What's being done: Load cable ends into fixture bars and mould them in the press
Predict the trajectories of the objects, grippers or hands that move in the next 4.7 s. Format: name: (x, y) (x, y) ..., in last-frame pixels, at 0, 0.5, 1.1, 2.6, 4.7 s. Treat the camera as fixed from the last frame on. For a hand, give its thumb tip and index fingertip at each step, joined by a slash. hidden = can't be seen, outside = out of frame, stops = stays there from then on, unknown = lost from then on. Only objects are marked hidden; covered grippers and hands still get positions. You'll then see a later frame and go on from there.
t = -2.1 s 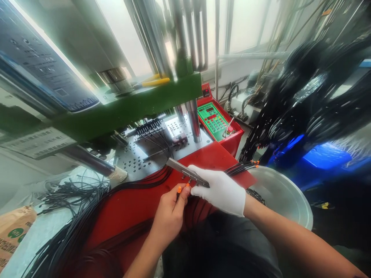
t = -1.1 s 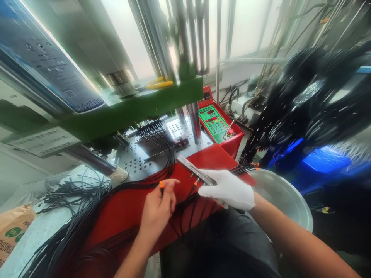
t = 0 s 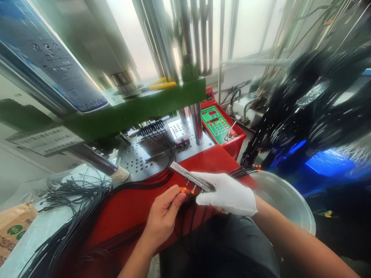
metal fixture bar with pins: (193, 177) (193, 177) (202, 163) (204, 174) (204, 174)
metal fixture bar with pins: (152, 125) (152, 125) (152, 125) (154, 150) (204, 185)
bunch of black cables with orange tips: (189, 216) (189, 215) (195, 201) (190, 207) (190, 207)
bunch of black cables with moulded plugs: (163, 177) (163, 177) (163, 177) (165, 190) (192, 216)
left hand: (184, 195)/(186, 203) (186, 192)/(183, 205) (160, 158)/(163, 160) (139, 185)/(168, 180) (194, 166)/(201, 179)
right hand: (199, 202)/(188, 178) (198, 198)/(190, 174) (206, 171)/(204, 174) (184, 131)/(181, 142) unknown

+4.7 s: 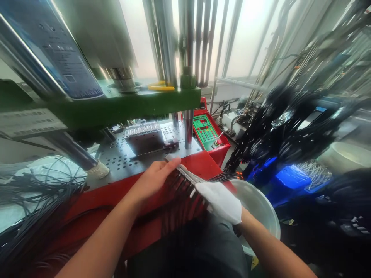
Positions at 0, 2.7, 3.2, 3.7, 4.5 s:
metal fixture bar with pins: (190, 180) (185, 148) (225, 139) (201, 160) (190, 163)
bunch of black cables with moulded plugs: (174, 212) (167, 217) (88, 221) outside hidden

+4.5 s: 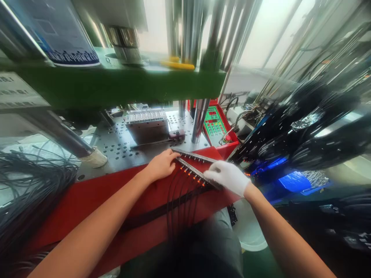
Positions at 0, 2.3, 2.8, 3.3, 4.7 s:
metal fixture bar with pins: (197, 171) (142, 119) stops
bunch of black cables with orange tips: (182, 207) (159, 152) (165, 155) (164, 156) (162, 157)
left hand: (176, 163)/(181, 156) (114, 117)/(116, 119) (165, 128)/(161, 125) (159, 128)/(155, 125) (147, 131)/(142, 126)
right hand: (205, 175)/(211, 175) (168, 123)/(170, 128) (178, 147)/(179, 148) stops

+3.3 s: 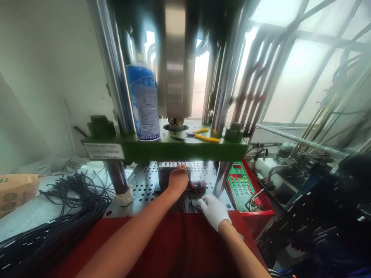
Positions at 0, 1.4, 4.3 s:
bunch of black cables with orange tips: (184, 207) (182, 207) (183, 220)
left hand: (186, 175)/(183, 171) (175, 176)/(173, 171) unknown
right hand: (202, 200)/(202, 202) (202, 202)/(203, 204) outside

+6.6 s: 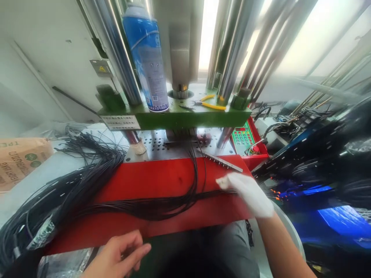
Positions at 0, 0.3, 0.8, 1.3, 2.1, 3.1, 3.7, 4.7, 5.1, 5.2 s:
bunch of black cables with orange tips: (195, 174) (190, 192) (175, 175) (167, 165) (198, 175) stops
bunch of black cables with orange tips: (180, 201) (180, 201) (180, 201) (180, 201) (179, 190) (184, 183) (193, 185) (221, 185) (257, 211) (257, 207)
left hand: (152, 241)/(143, 254) (165, 232)/(160, 206) unknown
right hand: (227, 179)/(222, 191) (198, 153)/(190, 167) (187, 181)/(187, 187) (195, 216)/(193, 223) (191, 222)/(194, 232) (212, 172)/(204, 169) (231, 168)/(224, 165) (250, 166)/(242, 170) (284, 171)/(268, 171) (272, 174)/(254, 173)

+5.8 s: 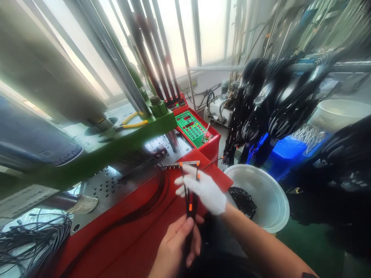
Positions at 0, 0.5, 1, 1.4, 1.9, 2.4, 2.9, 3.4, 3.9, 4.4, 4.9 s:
metal fixture bar with pins: (180, 164) (180, 164) (180, 164) (180, 164) (180, 164) (178, 167) (181, 180) (167, 186) (167, 183) (172, 185) (164, 187)
bunch of black cables with orange tips: (191, 210) (182, 219) (181, 225) (178, 228) (130, 214) (143, 223) (152, 220) (160, 225) (164, 223) (153, 224) (156, 225)
left hand: (193, 218)/(201, 229) (185, 208)/(192, 222) (185, 209)/(189, 221) (183, 207)/(186, 219) (138, 198)/(142, 197) (146, 208)/(155, 205) (158, 206)/(164, 208) (169, 213)/(169, 223) (175, 213)/(176, 217) (164, 206)/(168, 209) (164, 212)/(167, 215)
right hand: (187, 178)/(182, 167) (178, 197)/(169, 181) (170, 204)/(161, 194) (169, 203)/(159, 195) (187, 182)/(186, 182) (184, 172)/(188, 168) (181, 188)/(181, 186) (167, 186)/(160, 179) (170, 188)/(164, 176) (173, 188)/(166, 176) (166, 192)/(158, 178)

